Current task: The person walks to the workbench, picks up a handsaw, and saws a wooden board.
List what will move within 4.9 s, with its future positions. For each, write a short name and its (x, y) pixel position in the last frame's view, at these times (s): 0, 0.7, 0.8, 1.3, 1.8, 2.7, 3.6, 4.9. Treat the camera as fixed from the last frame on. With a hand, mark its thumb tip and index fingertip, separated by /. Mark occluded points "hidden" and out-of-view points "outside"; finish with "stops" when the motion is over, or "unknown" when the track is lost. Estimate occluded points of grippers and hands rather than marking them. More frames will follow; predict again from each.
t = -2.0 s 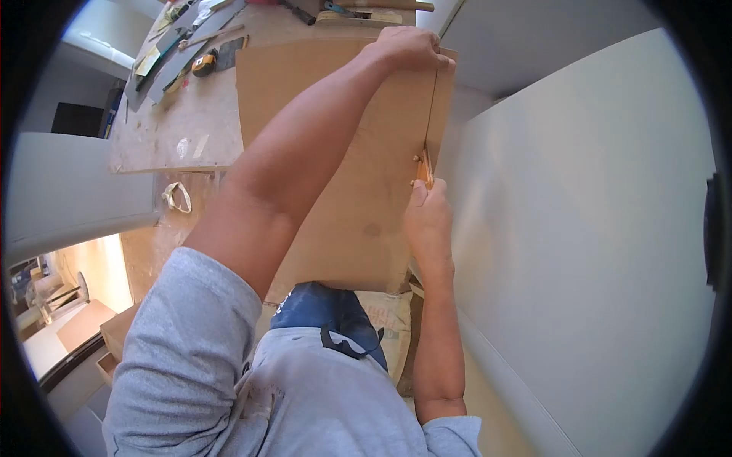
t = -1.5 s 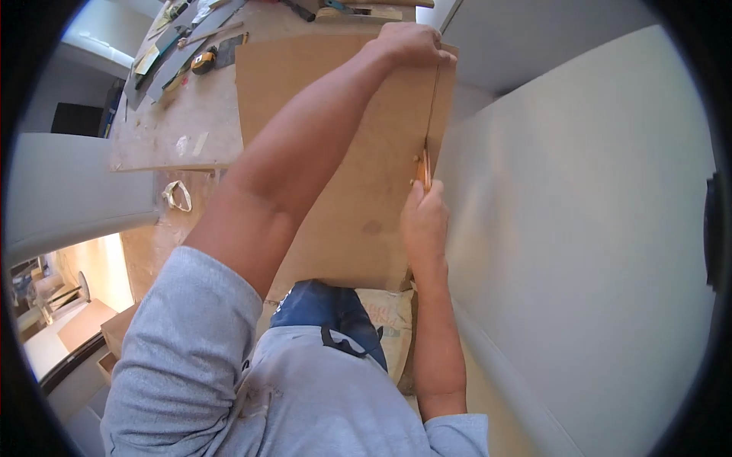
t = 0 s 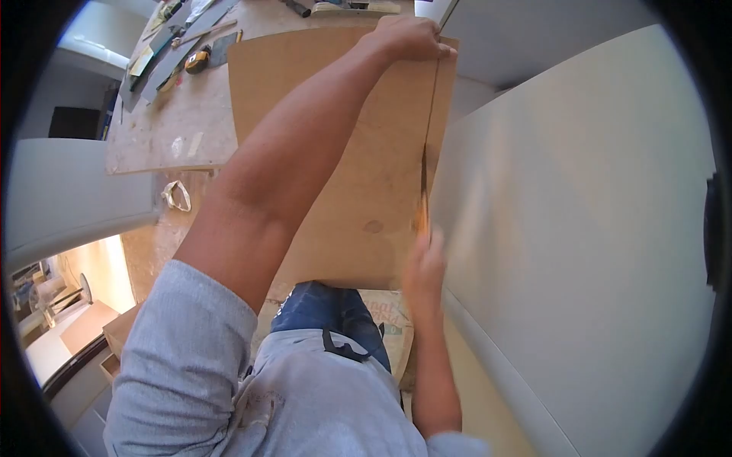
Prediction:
handsaw with orange handle: (422, 211) (425, 172) (424, 207) (426, 188) (429, 181) (424, 181) (425, 264) (428, 172)
right hand: (423, 231)/(423, 232) (428, 185)/(425, 194) (428, 231)/(424, 234) (431, 207)/(427, 215) (432, 194)/(429, 203) (427, 202)/(424, 210) (426, 297)/(420, 303) (431, 183)/(429, 193)

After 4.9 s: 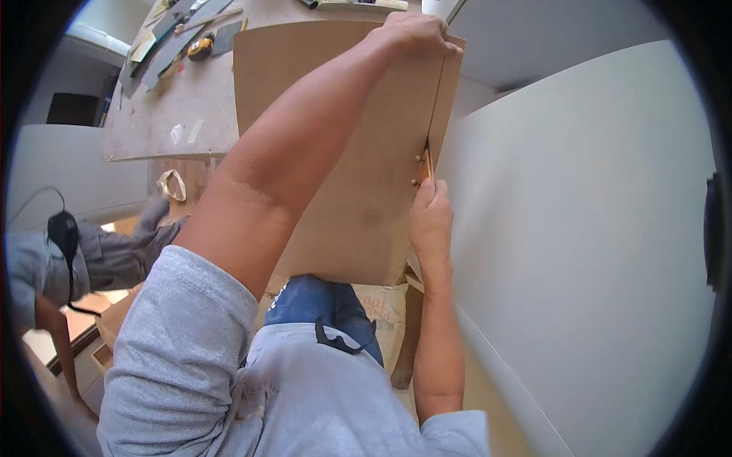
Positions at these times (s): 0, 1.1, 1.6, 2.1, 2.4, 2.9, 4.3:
handsaw with orange handle: (426, 166) (425, 165) (423, 168) (424, 169) (422, 266) (427, 174) (436, 148)
large wooden board: (350, 157) (351, 157) (348, 157) (351, 155) (351, 154) (346, 160) (330, 200)
left hand: (462, 54)/(438, 43) (459, 53)/(440, 37) (459, 52)/(438, 39) (458, 49)/(440, 34) (459, 53)/(440, 39) (461, 44)/(444, 7) (248, 227)/(255, 233)
right hand: (428, 176)/(426, 186) (428, 175)/(427, 186) (427, 186)/(424, 194) (426, 181)/(424, 189) (424, 287)/(418, 293) (429, 183)/(426, 189) (433, 124)/(427, 132)

